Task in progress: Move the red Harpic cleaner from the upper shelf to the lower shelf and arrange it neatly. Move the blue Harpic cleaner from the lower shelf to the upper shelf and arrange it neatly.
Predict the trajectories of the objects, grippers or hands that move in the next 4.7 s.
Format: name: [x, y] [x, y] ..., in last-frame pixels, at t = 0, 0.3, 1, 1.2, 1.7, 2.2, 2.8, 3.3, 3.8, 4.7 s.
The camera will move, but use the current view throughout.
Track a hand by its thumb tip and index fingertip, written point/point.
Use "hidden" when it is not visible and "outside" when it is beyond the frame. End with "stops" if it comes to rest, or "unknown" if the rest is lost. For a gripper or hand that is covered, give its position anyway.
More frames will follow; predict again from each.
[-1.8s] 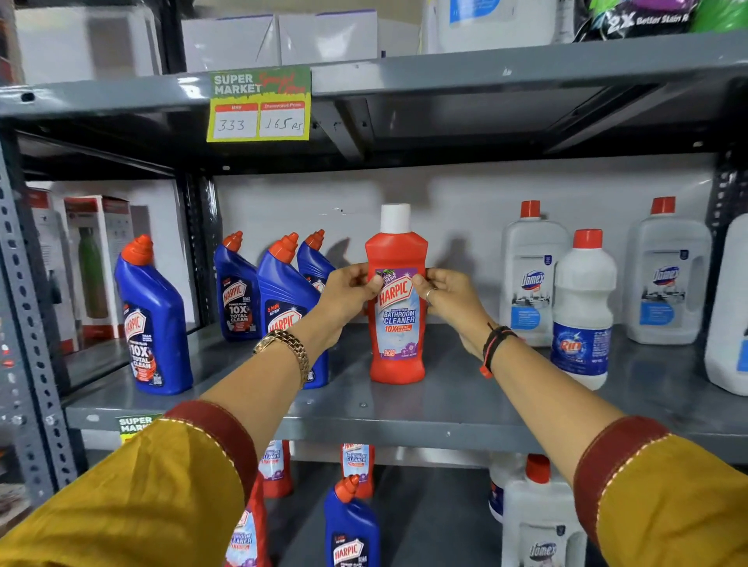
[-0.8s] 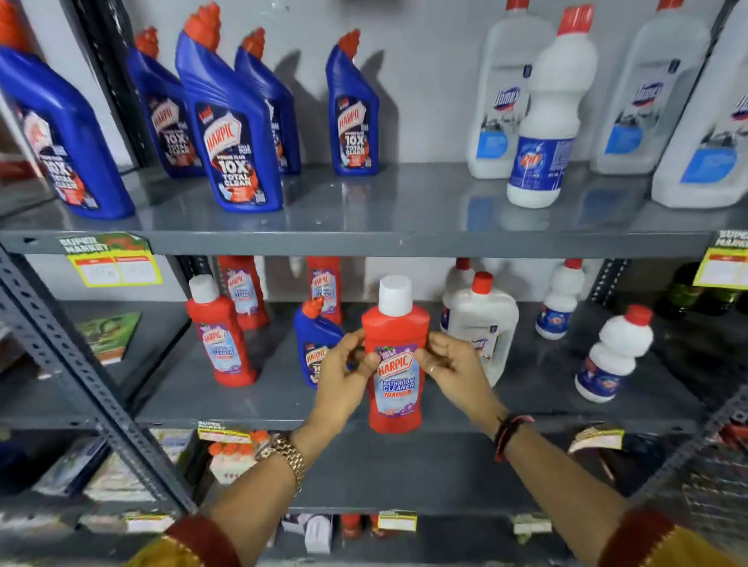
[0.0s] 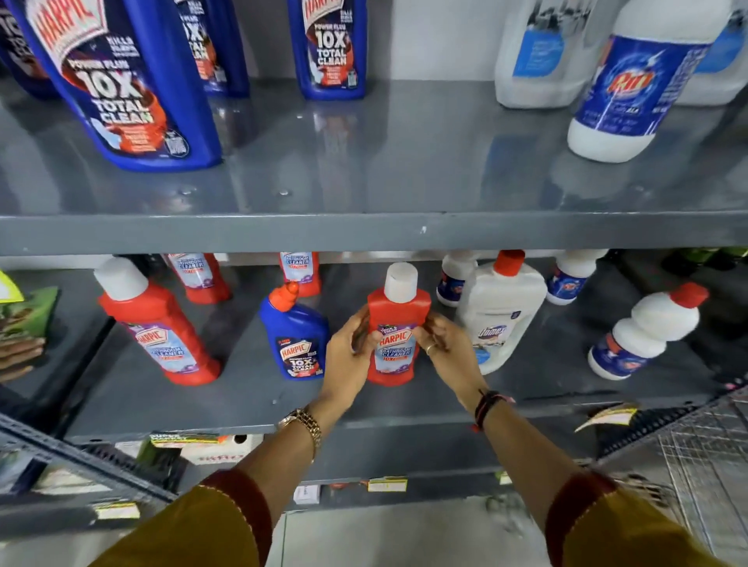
blue Harpic bottle with orange cap: [296, 337] [296, 337] [294, 348] [297, 392] [323, 361] outside [327, 2] [332, 17] [334, 21] [332, 14]
left hand: [378, 332]/[372, 308] [292, 392]/[290, 366] [281, 362]/[280, 344] [279, 402]/[282, 383] [255, 343]/[256, 296] outside outside [102, 83]/[76, 29] [100, 84]/[92, 44] [135, 308]/[93, 273]
right hand: [415, 331]/[411, 315] [419, 380]/[414, 367] [309, 360]/[319, 337] [315, 405]/[322, 379] [378, 353]/[378, 263] outside [343, 68]/[353, 46] [334, 125]/[349, 90] [337, 123]/[355, 95] [390, 321]/[419, 262]

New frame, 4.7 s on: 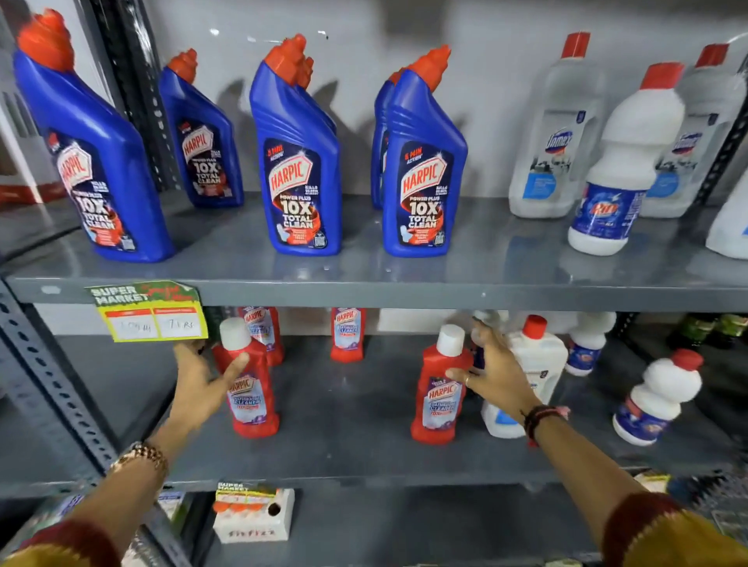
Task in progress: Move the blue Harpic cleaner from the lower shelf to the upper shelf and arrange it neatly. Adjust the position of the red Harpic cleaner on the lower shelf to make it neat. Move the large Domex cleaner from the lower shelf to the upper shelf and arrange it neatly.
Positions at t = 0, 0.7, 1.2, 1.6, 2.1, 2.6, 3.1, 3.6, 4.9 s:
red Harpic bottle with white cap: [441, 392] [348, 384] [342, 383] [341, 384] [351, 382] stops
large white Domex jug: [532, 376] [532, 376] [532, 376] [532, 376] [532, 376] [532, 376] [538, 388] [635, 363] [542, 159]
left hand: [249, 354]/[217, 328] [242, 372]/[230, 344] [242, 371]/[229, 340] [240, 378]/[223, 345] [304, 472]/[311, 459] [479, 406]/[476, 390] [533, 380]/[517, 368] [644, 344]/[611, 327] [574, 280]/[553, 248]
right hand: [444, 372]/[463, 326] [342, 370]/[356, 337] [340, 368]/[352, 333] [340, 370]/[354, 335] [499, 470]/[489, 455] [578, 416]/[573, 389] [566, 388]/[563, 390] [704, 350]/[685, 339] [651, 109]/[666, 81]

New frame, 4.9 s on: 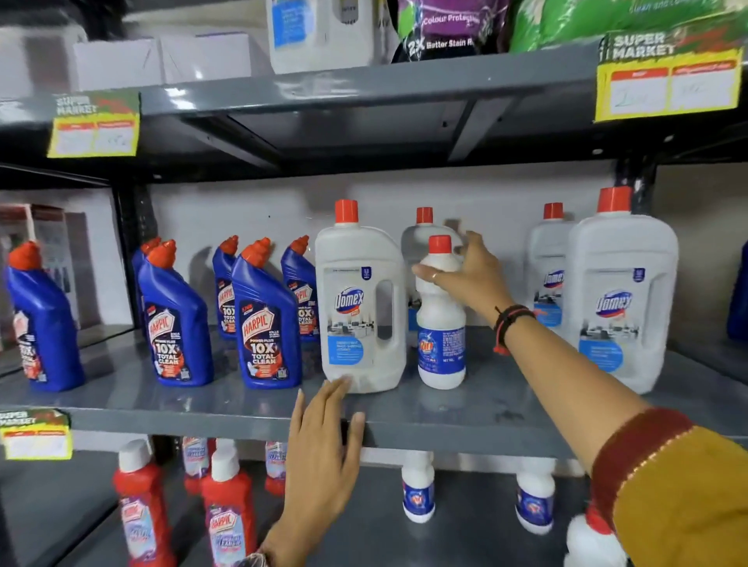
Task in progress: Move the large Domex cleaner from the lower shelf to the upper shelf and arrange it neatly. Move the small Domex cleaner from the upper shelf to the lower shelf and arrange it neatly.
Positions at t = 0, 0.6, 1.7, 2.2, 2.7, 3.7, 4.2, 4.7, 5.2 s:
large white Domex jug: [361, 306] [361, 306] [361, 306] [361, 306] [361, 306] [377, 302] [441, 299] stops
small white Rin bottle with blue label: [441, 313] [474, 388] [427, 556] [421, 559] [428, 558] stops
left hand: [359, 416]/[354, 384] [361, 425]/[363, 405] [357, 421]/[359, 403] [357, 422]/[358, 404] [359, 423]/[361, 404] [355, 363]/[353, 349] [427, 366]/[407, 356] stops
right hand: [414, 270]/[446, 246] [450, 364]/[461, 323] [402, 546]/[425, 511] [397, 553]/[423, 512] [463, 492]/[468, 488] [404, 337]/[406, 342] [463, 341]/[465, 357] [467, 340]/[463, 350] [469, 343]/[464, 351]

